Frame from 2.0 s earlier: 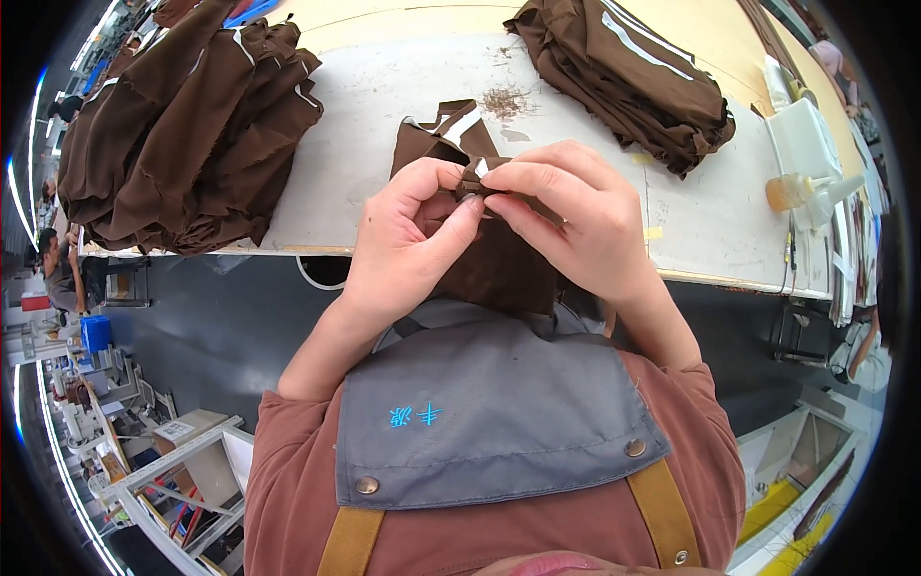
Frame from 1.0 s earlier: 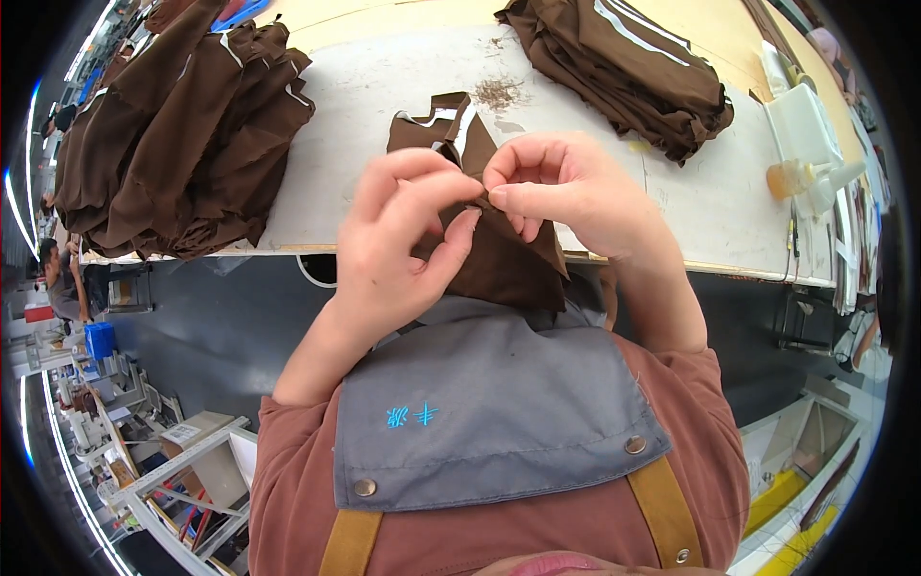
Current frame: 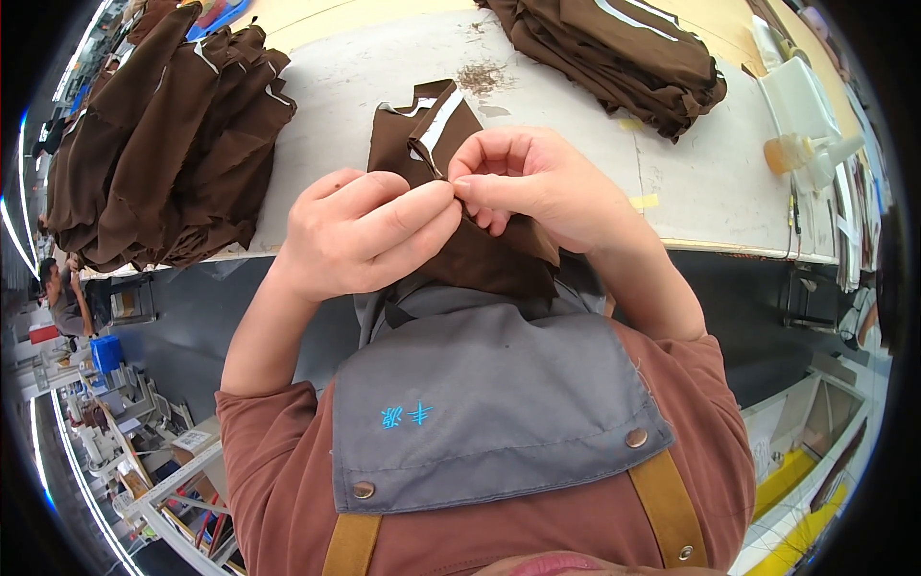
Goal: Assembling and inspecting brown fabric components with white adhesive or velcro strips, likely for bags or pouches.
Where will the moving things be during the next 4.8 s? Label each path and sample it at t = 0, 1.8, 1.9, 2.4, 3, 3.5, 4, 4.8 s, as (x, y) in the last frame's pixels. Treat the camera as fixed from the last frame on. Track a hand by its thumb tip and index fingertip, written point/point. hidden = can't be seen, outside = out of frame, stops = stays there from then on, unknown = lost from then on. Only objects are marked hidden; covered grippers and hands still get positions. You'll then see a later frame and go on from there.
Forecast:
brown fabric piece with white strips: (460, 209) (454, 197) (453, 197) (440, 197) (432, 190) (437, 187) (452, 198) (433, 205)
left hand: (416, 218)/(448, 205) (439, 229)/(438, 198) (445, 238)/(446, 205) (439, 221)/(440, 217) (410, 197)/(434, 202) (420, 198)/(430, 204) (417, 216)/(409, 215) (396, 207)/(405, 201)
right hand: (457, 186)/(455, 191) (477, 203)/(481, 196) (475, 206)/(479, 198) (461, 223)/(468, 211) (474, 233)/(450, 201) (480, 237)/(457, 210) (445, 206)/(418, 175) (440, 196)/(452, 188)

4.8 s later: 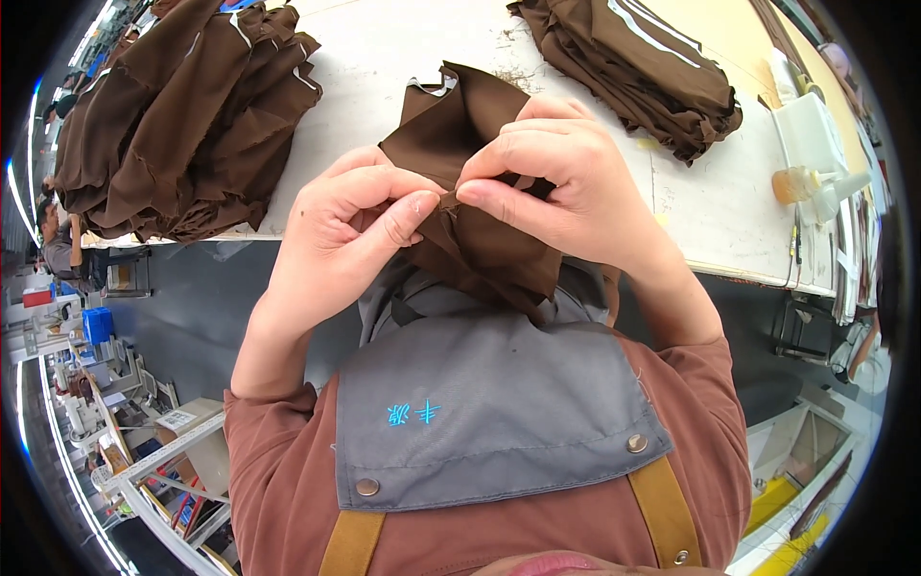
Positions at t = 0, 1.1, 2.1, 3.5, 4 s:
brown fabric piece with white strips: (463, 202) (465, 199) (479, 158) (445, 189) (445, 186)
left hand: (426, 199)/(435, 195) (451, 80)/(468, 134) (381, 158)/(453, 148) (388, 163)/(393, 141) (380, 167)/(392, 154)
right hand: (471, 193)/(483, 187) (411, 338)/(419, 330) (508, 113)/(417, 87) (461, 173)/(469, 151) (467, 159)/(463, 140)

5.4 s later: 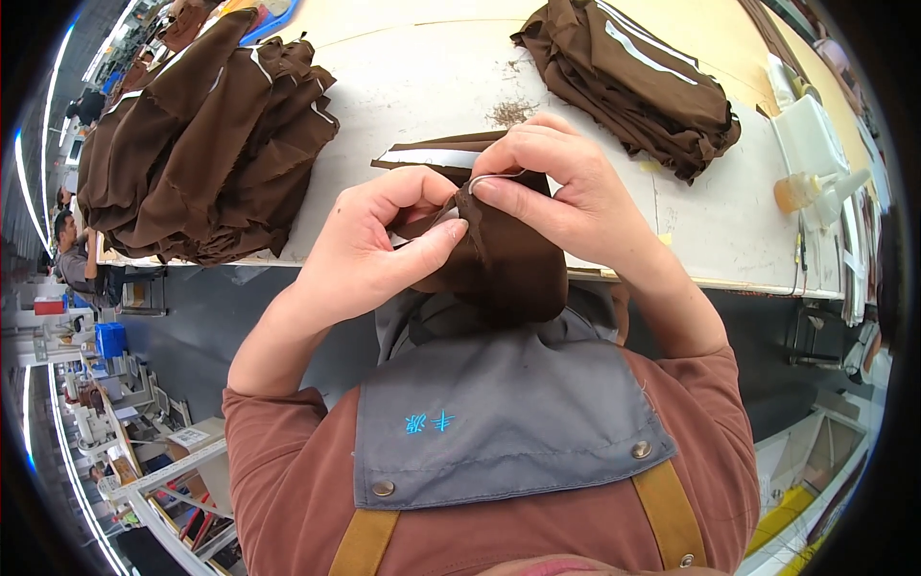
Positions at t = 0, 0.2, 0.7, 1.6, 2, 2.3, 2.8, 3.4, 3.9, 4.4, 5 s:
brown fabric piece with white strips: (486, 230) (477, 213) (478, 205) (486, 216) (484, 215) (493, 220) (486, 224) (471, 217) (471, 217) (462, 220) (462, 221)
left hand: (453, 224)/(454, 220) (455, 204)/(455, 198) (468, 214)/(463, 206) (474, 231)/(468, 229) (475, 229)/(469, 227) (483, 241)/(475, 239) (471, 235)/(466, 224) (436, 204)/(453, 208) (429, 224)/(438, 227) (429, 240)/(438, 232) (425, 232)/(432, 247)
right hand: (484, 197)/(484, 180) (500, 205)/(516, 177) (501, 210)/(500, 194) (504, 222)/(504, 207) (502, 222)/(509, 205) (511, 223)/(508, 212) (500, 227)/(495, 219) (486, 234)/(500, 209) (487, 242)/(492, 242) (480, 252)/(489, 243) (475, 260)/(477, 245)

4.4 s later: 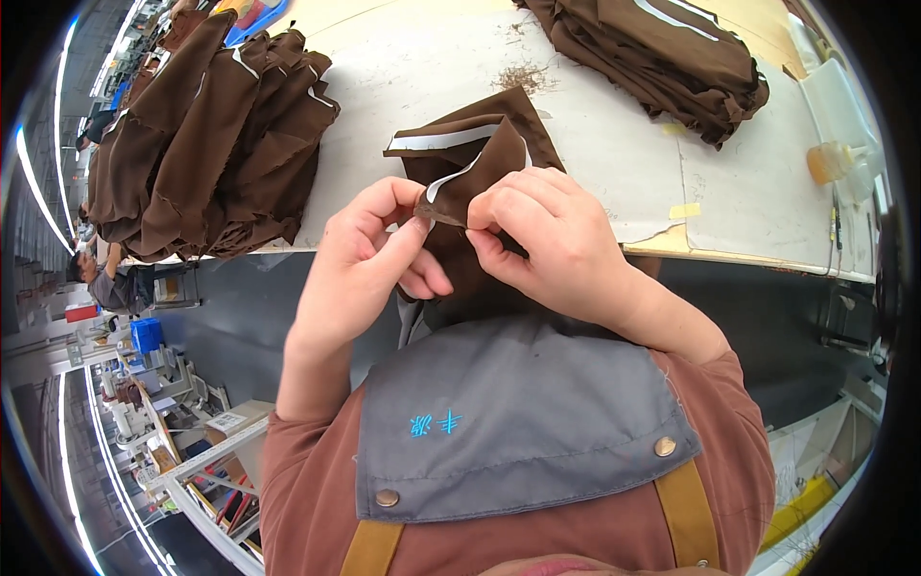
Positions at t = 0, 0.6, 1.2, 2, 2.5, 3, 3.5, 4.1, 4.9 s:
brown fabric piece with white strips: (460, 199) (463, 200) (467, 200) (477, 209) (477, 207) (479, 209) (491, 199) (415, 77) (190, 102)
left hand: (427, 222)/(437, 213) (420, 215)/(430, 230) (435, 222)/(439, 217) (407, 230)/(408, 204) (413, 230)/(426, 227) (427, 226)/(437, 229) (425, 216)/(438, 199) (134, 58)/(122, 20) (121, 168)/(107, 164)
right hand: (482, 233)/(488, 224) (476, 242)/(475, 227) (485, 259)/(466, 235) (446, 199)/(451, 193) (469, 222)/(476, 216) (457, 222)/(464, 219) (464, 211)/(471, 207) (560, 109)/(582, 48) (603, 157)/(603, 144)

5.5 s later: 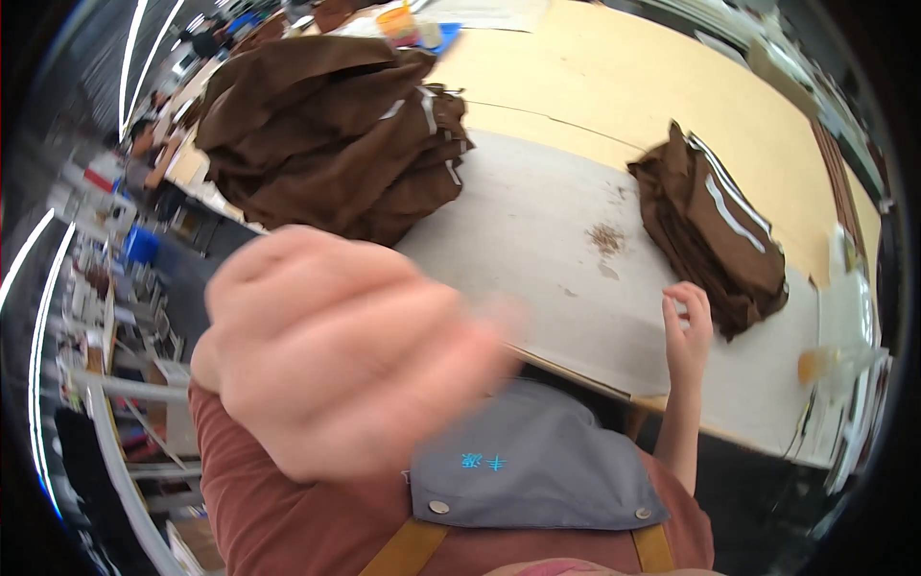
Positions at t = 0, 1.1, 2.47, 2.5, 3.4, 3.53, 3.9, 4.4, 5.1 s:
brown fabric piece with white strips: (724, 210) (724, 210) (600, 321) (600, 321) (614, 333) (623, 337) (623, 344) (611, 350) (604, 354)
left hand: (446, 335)/(466, 311) (548, 290)/(562, 266) (549, 294)/(551, 259) (549, 295)/(551, 260) (566, 251)/(582, 269) (582, 274)/(592, 285) (587, 330)/(594, 320) (574, 346)/(585, 336) (578, 349)/(578, 350)
right hand: (666, 301)/(667, 295) (677, 223)/(692, 203) (576, 242)/(562, 206) (577, 245)/(562, 209) (644, 289)/(649, 272) (668, 299)/(675, 282) (653, 335)/(661, 322) (632, 346)/(630, 341) (628, 356)/(622, 356)

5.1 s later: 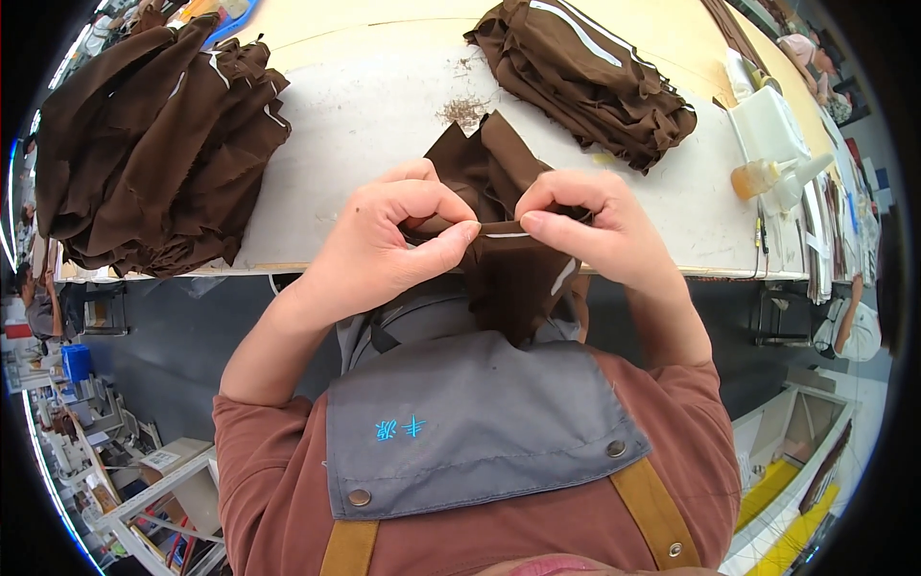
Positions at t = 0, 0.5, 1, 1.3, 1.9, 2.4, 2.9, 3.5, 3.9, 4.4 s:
brown fabric piece with white strips: (509, 233) (510, 234) (505, 232) (507, 234) (506, 235) (499, 232) (494, 234) stops
right hand: (529, 221)/(523, 225) (522, 219)/(517, 225) (525, 245)/(521, 236) (508, 235)/(509, 235) (504, 233)/(500, 231) (495, 240)/(485, 206) (498, 218)/(485, 198) (498, 207)/(500, 200) (495, 216)/(492, 202) (502, 232)/(490, 220)

